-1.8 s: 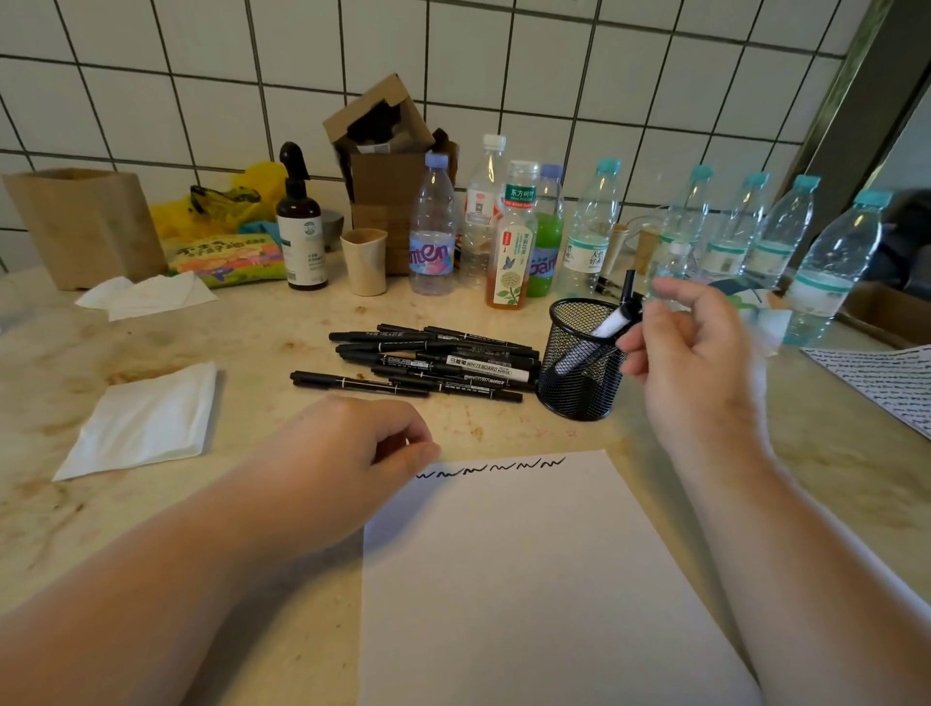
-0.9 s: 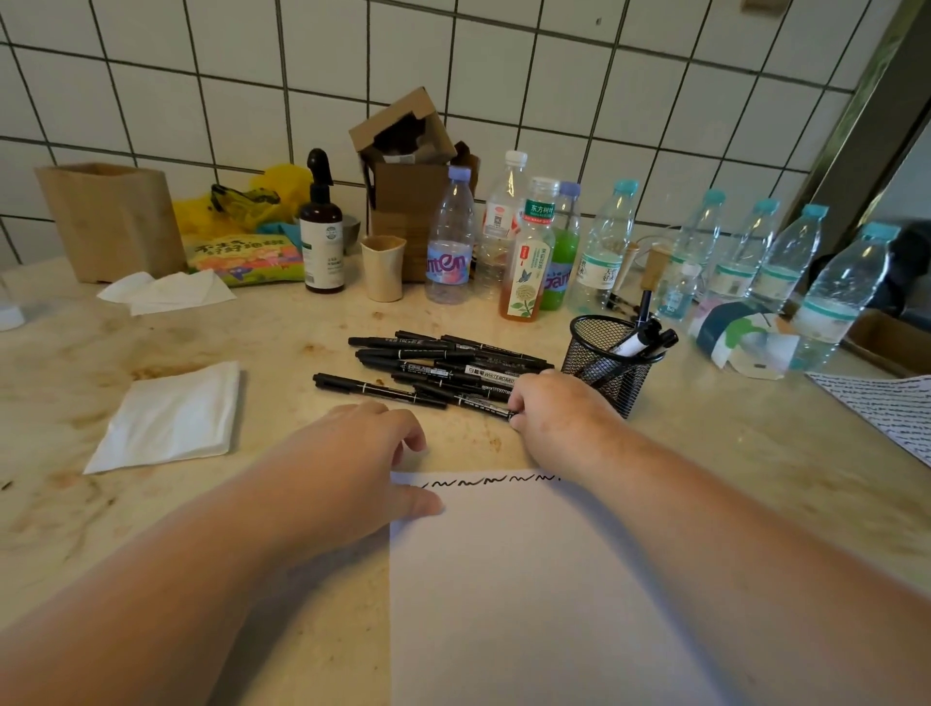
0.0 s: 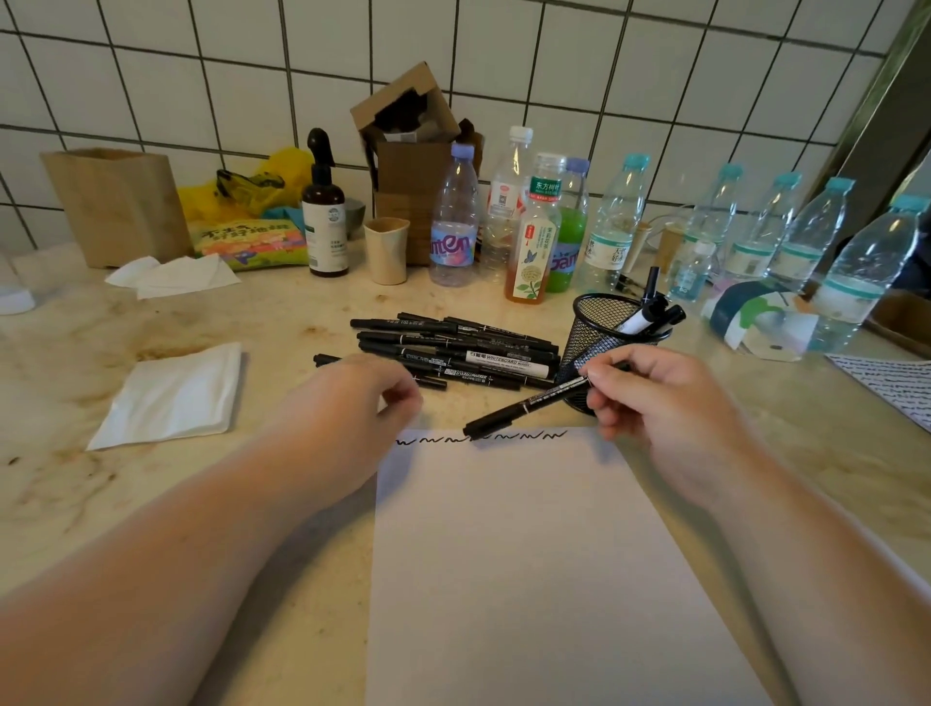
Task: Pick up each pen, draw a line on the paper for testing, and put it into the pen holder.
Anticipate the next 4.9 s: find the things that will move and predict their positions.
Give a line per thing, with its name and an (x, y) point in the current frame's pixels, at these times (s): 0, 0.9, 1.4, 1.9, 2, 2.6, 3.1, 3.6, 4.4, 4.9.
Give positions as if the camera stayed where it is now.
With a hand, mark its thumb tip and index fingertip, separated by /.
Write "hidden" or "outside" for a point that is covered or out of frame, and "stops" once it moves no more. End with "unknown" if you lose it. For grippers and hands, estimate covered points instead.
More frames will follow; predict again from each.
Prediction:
black twin-tip marker: (545, 397) (658, 382) (641, 393) (645, 394) (649, 393) (600, 395) (542, 416) (527, 431) (682, 327) (624, 331)
left hand: (417, 397)/(422, 407) (460, 437)/(445, 457) (456, 448)/(443, 452) (455, 450)/(441, 455) (454, 450)/(438, 458) (464, 437)/(455, 438) (474, 440)/(476, 418) (463, 437)/(460, 439) (458, 413)/(462, 407) (447, 409)/(453, 411)
right hand: (584, 369)/(576, 376) (634, 366)/(615, 384) (604, 400)/(601, 414) (604, 407)/(594, 397) (607, 405)/(600, 399) (581, 378)/(555, 392) (557, 408)/(546, 400) (548, 413)/(521, 419) (696, 314)/(677, 306) (664, 283)/(678, 269)

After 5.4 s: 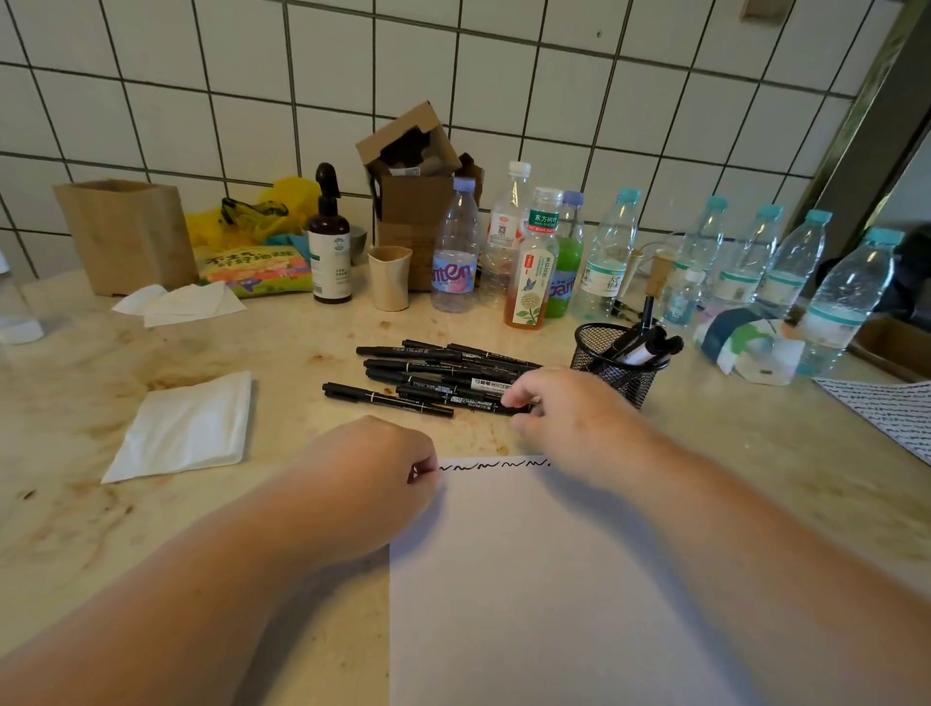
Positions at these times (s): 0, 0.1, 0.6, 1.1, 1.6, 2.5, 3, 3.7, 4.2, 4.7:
black twin-tip marker: (461, 400) (461, 400) (471, 409) (473, 414) (531, 440) (496, 444) (488, 447) (533, 419) (508, 419) (511, 418)
left hand: (429, 461)/(418, 483) (430, 463)/(422, 481) (435, 462)/(428, 477) (434, 420)/(448, 404) (471, 460)/(488, 481) (416, 426)/(406, 443) (418, 426)/(407, 443) (418, 436)/(419, 438) (432, 432)/(442, 435) (444, 441)/(450, 456)
right hand: (514, 412)/(497, 404) (507, 410)/(492, 396) (517, 406)/(516, 409) (524, 402)/(521, 411) (514, 429)/(500, 453) (443, 444)/(433, 451) (438, 448)/(428, 455) (491, 404)/(480, 417) (491, 410)/(481, 417) (482, 414)/(480, 418)

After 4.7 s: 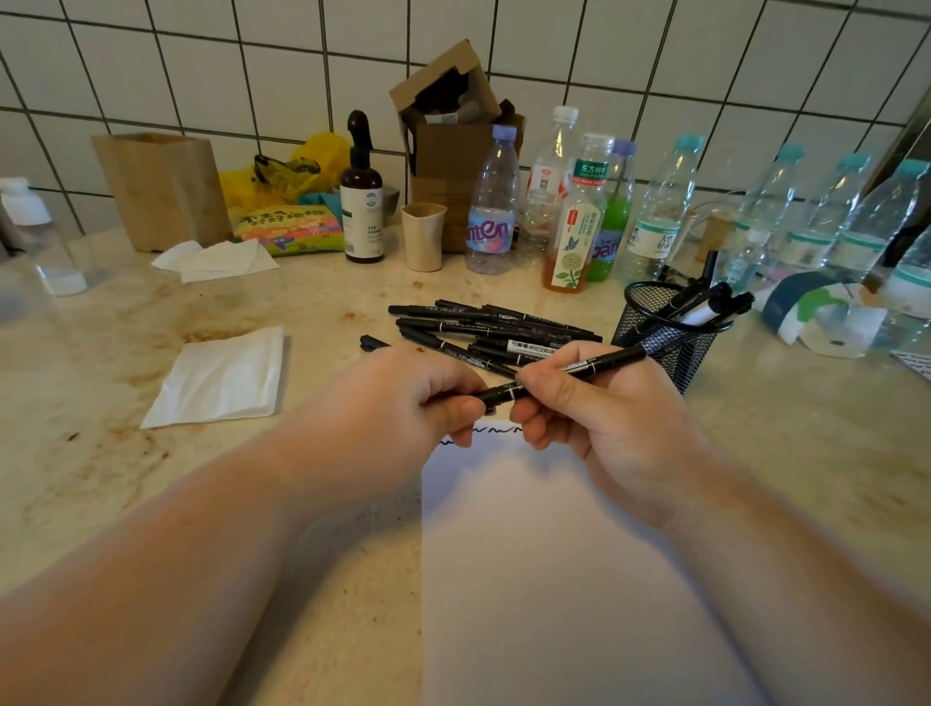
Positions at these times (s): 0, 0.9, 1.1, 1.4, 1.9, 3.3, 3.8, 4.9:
black twin-tip marker: (553, 377) (731, 299) (680, 309) (681, 306) (681, 306) hidden hidden hidden
black twin-tip marker: (381, 348) (381, 348) (381, 348) (381, 348) (412, 362) (628, 372) (575, 394) (581, 391)
left hand: (480, 399)/(486, 415) (465, 397)/(439, 424) (463, 398)/(438, 425) (443, 404)/(425, 426) (423, 410)/(428, 426) (481, 377)/(483, 424) (459, 390)/(451, 397) (457, 398)/(457, 398)
right hand: (523, 370)/(521, 374) (725, 264)/(707, 267) (756, 254)/(756, 247) (559, 347)/(558, 360) (457, 381)/(469, 393) (584, 355)/(568, 380) (517, 398)/(506, 414) (527, 391)/(521, 409)

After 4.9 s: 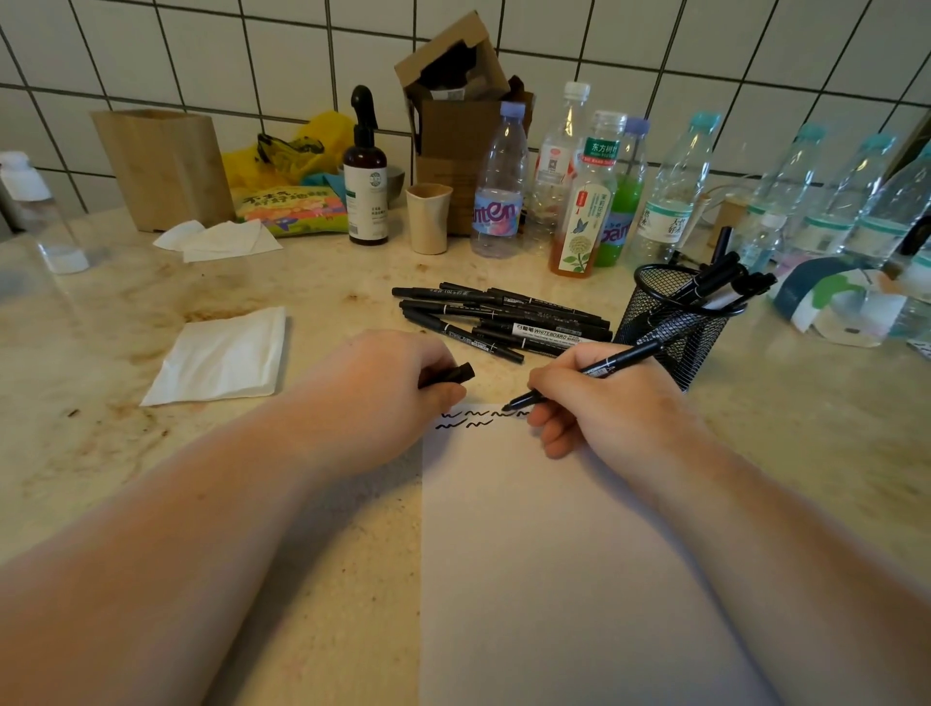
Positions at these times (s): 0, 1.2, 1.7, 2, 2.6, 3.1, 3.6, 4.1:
black twin-tip marker: (588, 374) (551, 366) (562, 365) (594, 326) (707, 279) (681, 304) (684, 294) hidden
black twin-tip marker: (527, 344) (527, 344) (527, 344) (527, 344) (527, 344) (527, 344) (542, 345) (540, 365)
left hand: (460, 380)/(460, 380) (489, 385)/(496, 381) (497, 383)/(503, 407) (506, 386)/(497, 371) (481, 389)/(453, 414) (482, 388)/(463, 408) stops
right hand: (532, 374)/(525, 392) (534, 361)/(538, 367) (535, 358)/(540, 365) (601, 300)/(579, 308) (715, 249)/(728, 230) (727, 255)/(726, 215) (585, 362)/(568, 345) (578, 369)/(575, 374)

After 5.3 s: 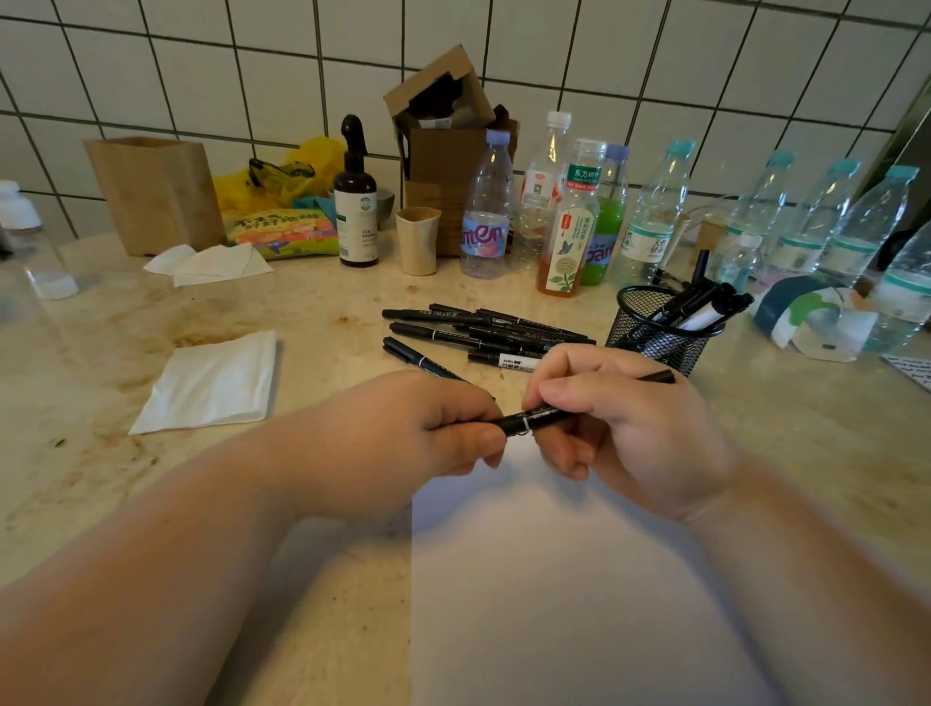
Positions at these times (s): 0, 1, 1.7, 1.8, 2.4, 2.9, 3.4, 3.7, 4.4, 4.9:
black twin-tip marker: (560, 410) (573, 404) (579, 405) (585, 399) (562, 387) (542, 386) (551, 380) (548, 383) (733, 286) (672, 310)
left hand: (501, 428)/(505, 451) (455, 407)/(458, 410) (452, 407)/(451, 416) (453, 410)/(450, 417) (476, 416)/(492, 383) (473, 402)/(471, 418) (479, 389)/(476, 408) (479, 399)/(481, 407) (469, 400)/(456, 425) (470, 404)/(450, 431)
right hand: (540, 390)/(531, 409) (520, 407)/(516, 423) (531, 411)/(523, 424) (538, 402)/(533, 416) (526, 370)/(534, 382) (547, 362)/(527, 379) (554, 352)/(537, 373) (554, 360)/(535, 377) (718, 247)/(718, 270) (724, 261)/(748, 246)

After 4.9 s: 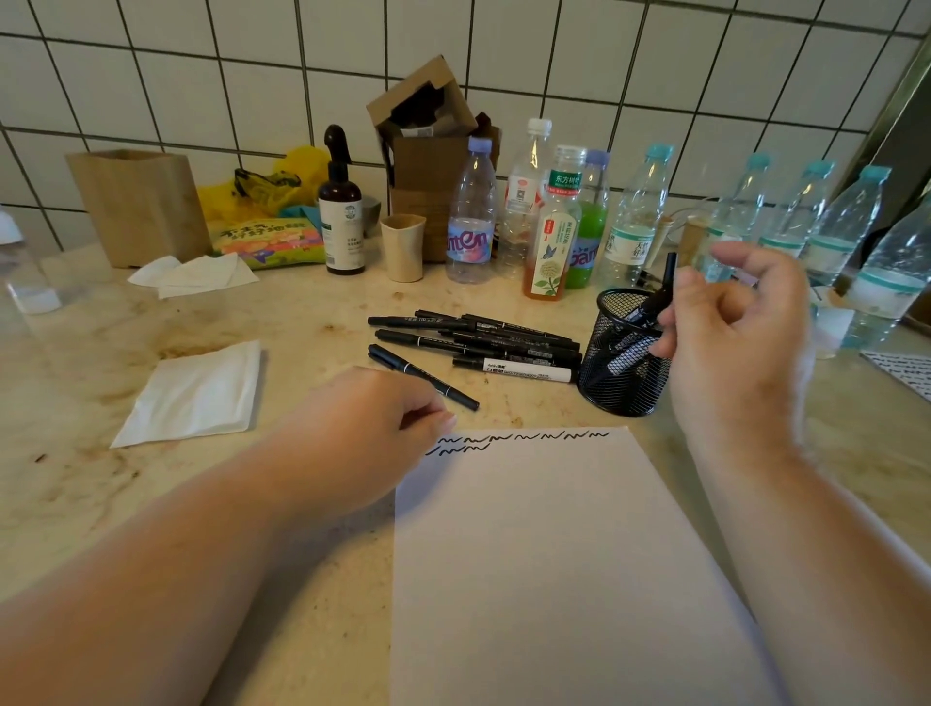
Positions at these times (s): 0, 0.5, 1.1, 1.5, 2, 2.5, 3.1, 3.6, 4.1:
white marker with black cap: (512, 370) (512, 369) (507, 396) (494, 383) (523, 386) (542, 400) (569, 390) (557, 402) (568, 399)
left hand: (452, 410)/(433, 437) (454, 415)/(434, 444) (454, 415)/(435, 440) (440, 385)/(455, 359) (478, 423)/(470, 435) (484, 422)/(477, 442) (446, 415)/(450, 415) (440, 420)/(436, 422) (441, 422)/(437, 425)
right hand: (695, 264)/(717, 250) (544, 390)/(528, 360) (539, 389)/(530, 381) (536, 380)/(519, 379) (546, 343)/(524, 357) (516, 381)/(497, 403) (528, 386)/(520, 407) (504, 407)/(512, 428) (526, 409)/(529, 427)

